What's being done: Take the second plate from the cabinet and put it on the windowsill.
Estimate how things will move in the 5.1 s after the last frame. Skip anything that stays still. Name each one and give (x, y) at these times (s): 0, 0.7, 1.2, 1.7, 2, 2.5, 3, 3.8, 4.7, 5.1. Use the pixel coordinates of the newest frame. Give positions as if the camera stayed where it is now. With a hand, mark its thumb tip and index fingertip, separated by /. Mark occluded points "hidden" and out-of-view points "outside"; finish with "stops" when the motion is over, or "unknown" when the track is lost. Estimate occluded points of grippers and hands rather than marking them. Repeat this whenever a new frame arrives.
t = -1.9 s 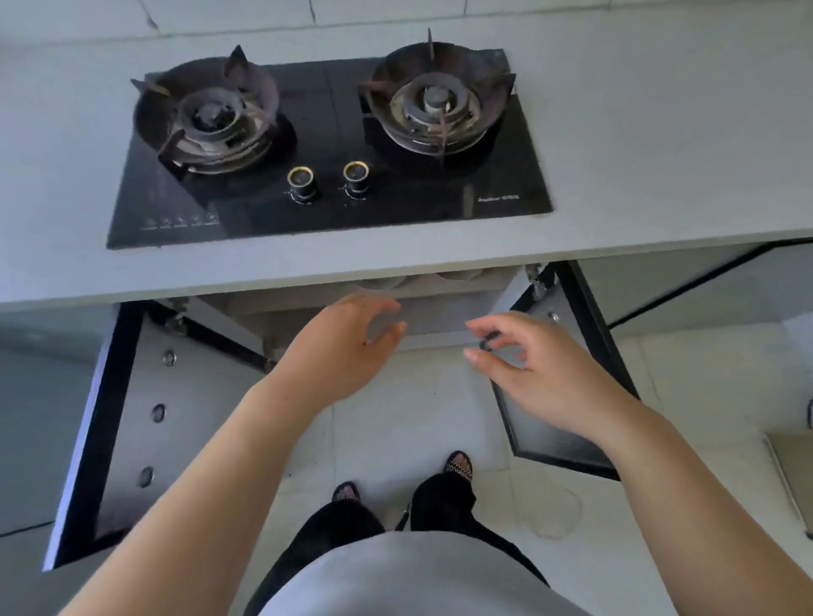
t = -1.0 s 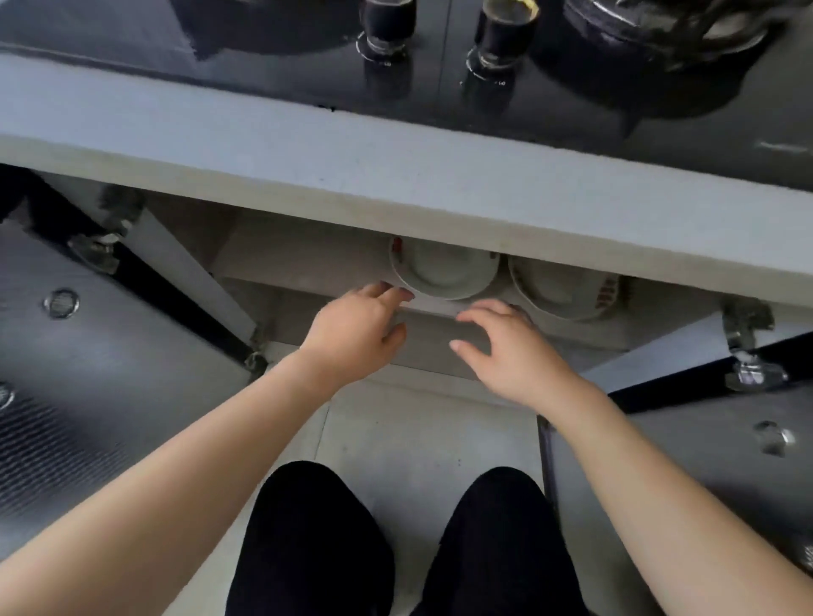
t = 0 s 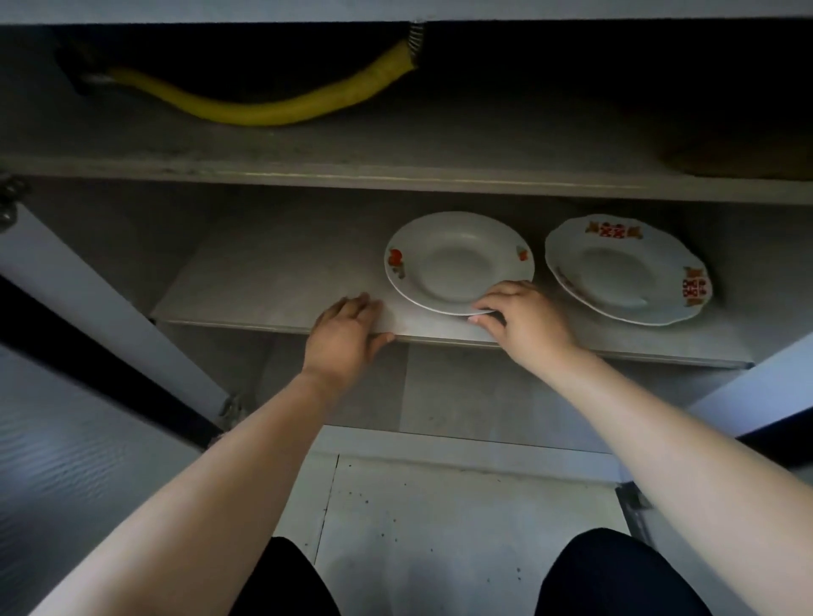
round white plate with orange fruit motif: (459, 263) (475, 297) (470, 310) (465, 325) (466, 330) (437, 342) (90, 492) hidden hidden hidden
left hand: (390, 331)/(376, 296) (392, 287)/(376, 270) (414, 325)/(397, 290) (411, 343)/(388, 299) (411, 346)/(386, 302) (377, 362)/(348, 314) outside unknown
right hand: (472, 315)/(476, 304) (496, 365)/(497, 353) (516, 337)/(518, 322) (516, 342)/(532, 306) (516, 347)/(529, 313) (500, 354)/(510, 313) (337, 494)/(358, 396) unknown

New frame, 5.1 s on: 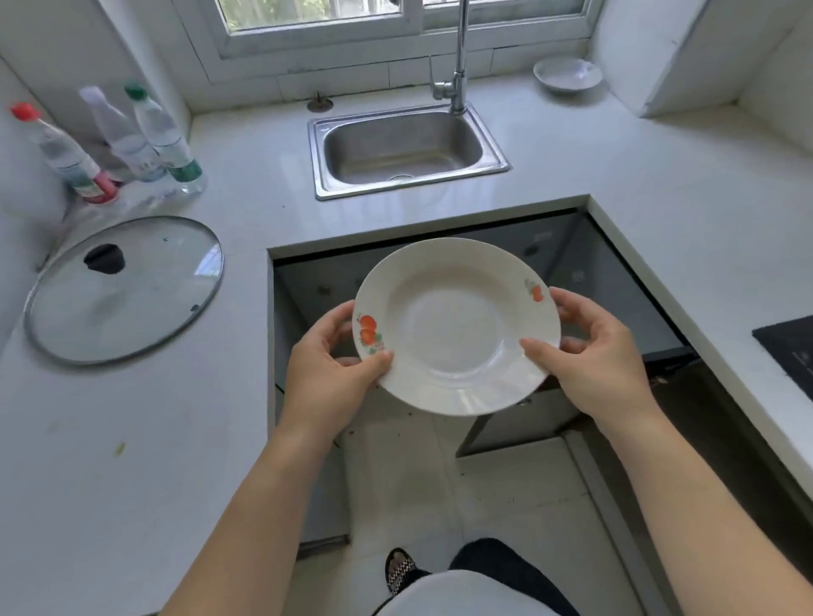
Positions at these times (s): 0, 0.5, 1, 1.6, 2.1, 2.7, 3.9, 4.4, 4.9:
round white plate with orange fruit motif: (456, 326) (481, 208) (469, 139) (489, 95) (534, 70) (576, 49) (573, 64) (570, 68) (572, 60)
left hand: (391, 353)/(363, 300) (429, 219)/(408, 181) (427, 142)/(416, 114) (449, 92)/(456, 71) (498, 76)/(507, 48) (544, 50)/(548, 30) (549, 62)/(542, 59) stops
right hand: (522, 341)/(544, 288) (531, 224)/(548, 189) (507, 157)/(529, 131) (520, 114)/(544, 94) (566, 86)/(584, 69) (609, 67)/(612, 46) (599, 73)/(599, 65) (596, 77)/(601, 73) (598, 69)/(601, 70)

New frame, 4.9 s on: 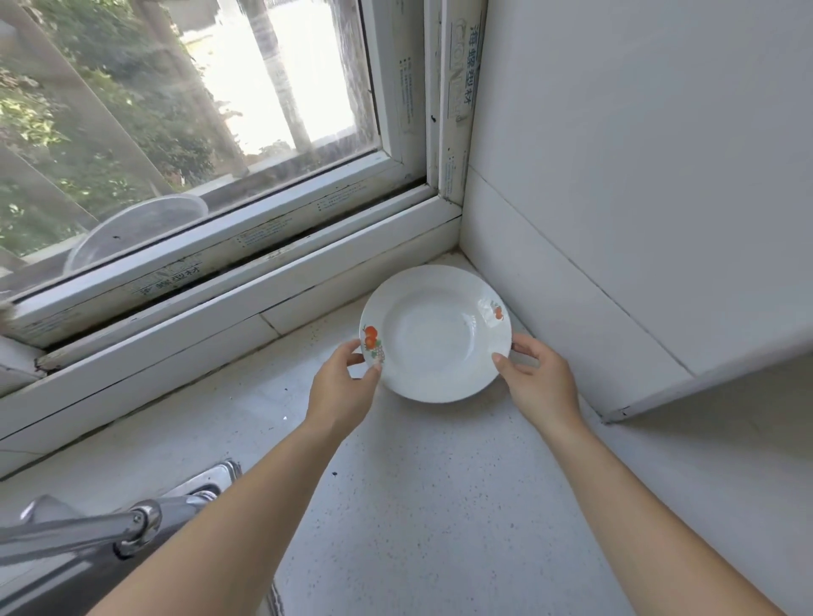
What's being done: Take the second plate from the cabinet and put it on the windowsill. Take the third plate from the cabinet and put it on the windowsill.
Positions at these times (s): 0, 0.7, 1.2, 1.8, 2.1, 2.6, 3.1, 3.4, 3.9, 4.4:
round white plate with orange fruit motif: (436, 333) (426, 352) (426, 352) hidden hidden hidden hidden hidden hidden hidden
left hand: (382, 354)/(362, 331) outside unknown
right hand: (497, 353)/(504, 335) outside unknown

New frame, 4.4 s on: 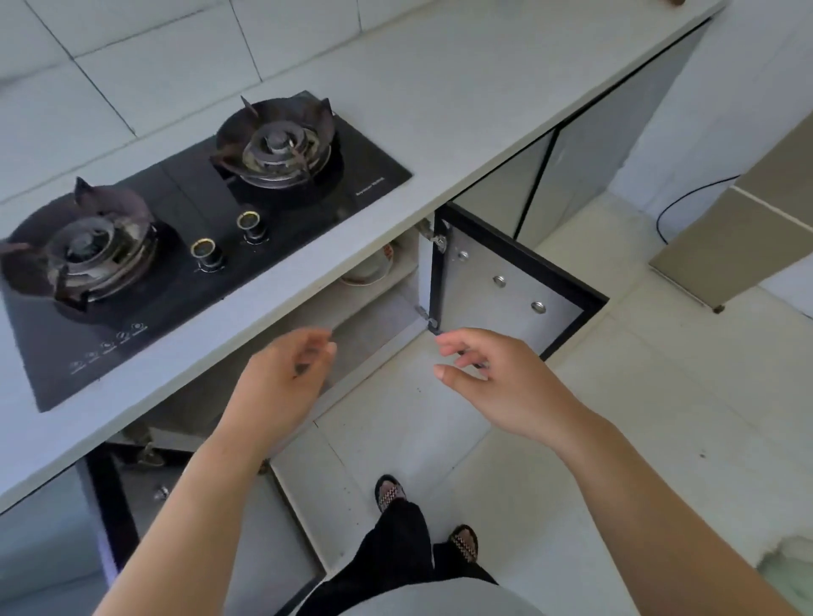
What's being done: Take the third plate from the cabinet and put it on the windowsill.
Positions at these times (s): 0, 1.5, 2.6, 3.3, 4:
scalloped white plate with red characters: (366, 265) hidden (368, 271) (379, 275) (385, 280)
left hand: (332, 343)/(335, 328) (366, 293)/(355, 290) (351, 324)/(335, 309) (339, 319)/(334, 309) (362, 291)/(348, 284)
right hand: (434, 365)/(431, 340) (408, 275)/(402, 267) (376, 287)/(372, 276) (387, 294)/(384, 289) (395, 301)/(393, 299)

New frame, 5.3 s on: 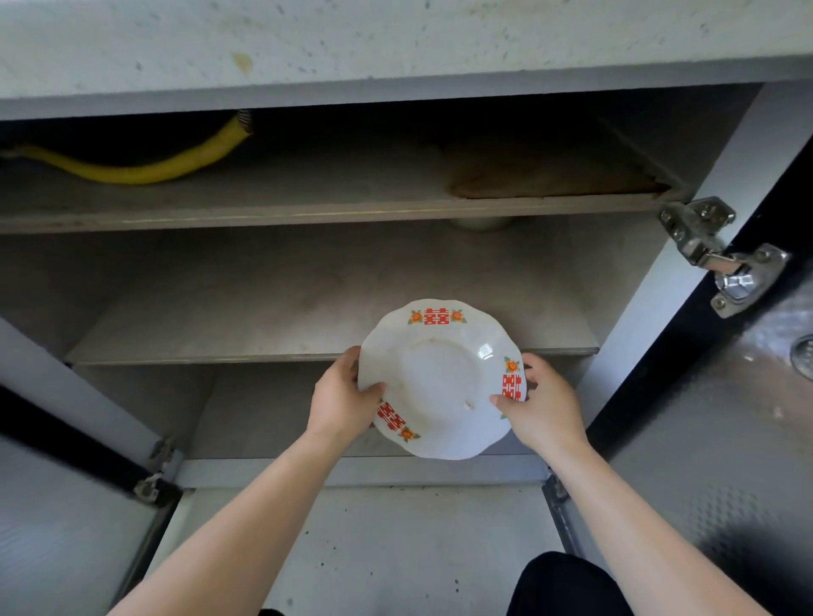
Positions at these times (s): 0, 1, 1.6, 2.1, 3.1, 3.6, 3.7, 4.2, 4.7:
scalloped white plate with red characters: (442, 378) outside hidden hidden hidden hidden hidden hidden hidden
left hand: (379, 384)/(377, 351) outside unknown
right hand: (496, 397)/(503, 364) (223, 340)/(283, 213) unknown

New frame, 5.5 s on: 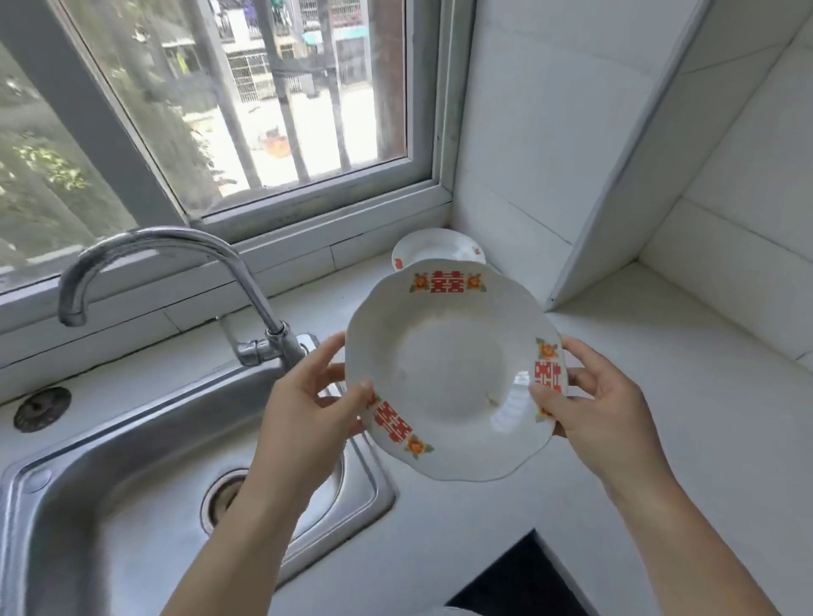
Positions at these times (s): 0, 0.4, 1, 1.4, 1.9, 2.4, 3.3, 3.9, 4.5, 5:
scalloped white plate with red characters: (455, 370) (445, 316) (451, 287) (445, 267) (439, 259) (441, 258) (431, 261) (432, 257) stops
left hand: (373, 385)/(360, 326) (379, 324)/(364, 279) (408, 292)/(399, 269) (405, 274)/(396, 264) (400, 265)/(392, 257) (402, 264)/(389, 250) (409, 276)/(388, 262) (422, 291)/(427, 278) (433, 292)/(438, 285) (433, 296)/(440, 284)
right hand: (531, 382)/(553, 331) (504, 327)/(514, 288) (494, 295)/(499, 271) (482, 274)/(480, 250) (473, 263)/(473, 243) (475, 262)/(477, 244) (465, 250)/(467, 246) (446, 298)/(444, 286) (461, 281)/(459, 281) (462, 296)/(458, 285)

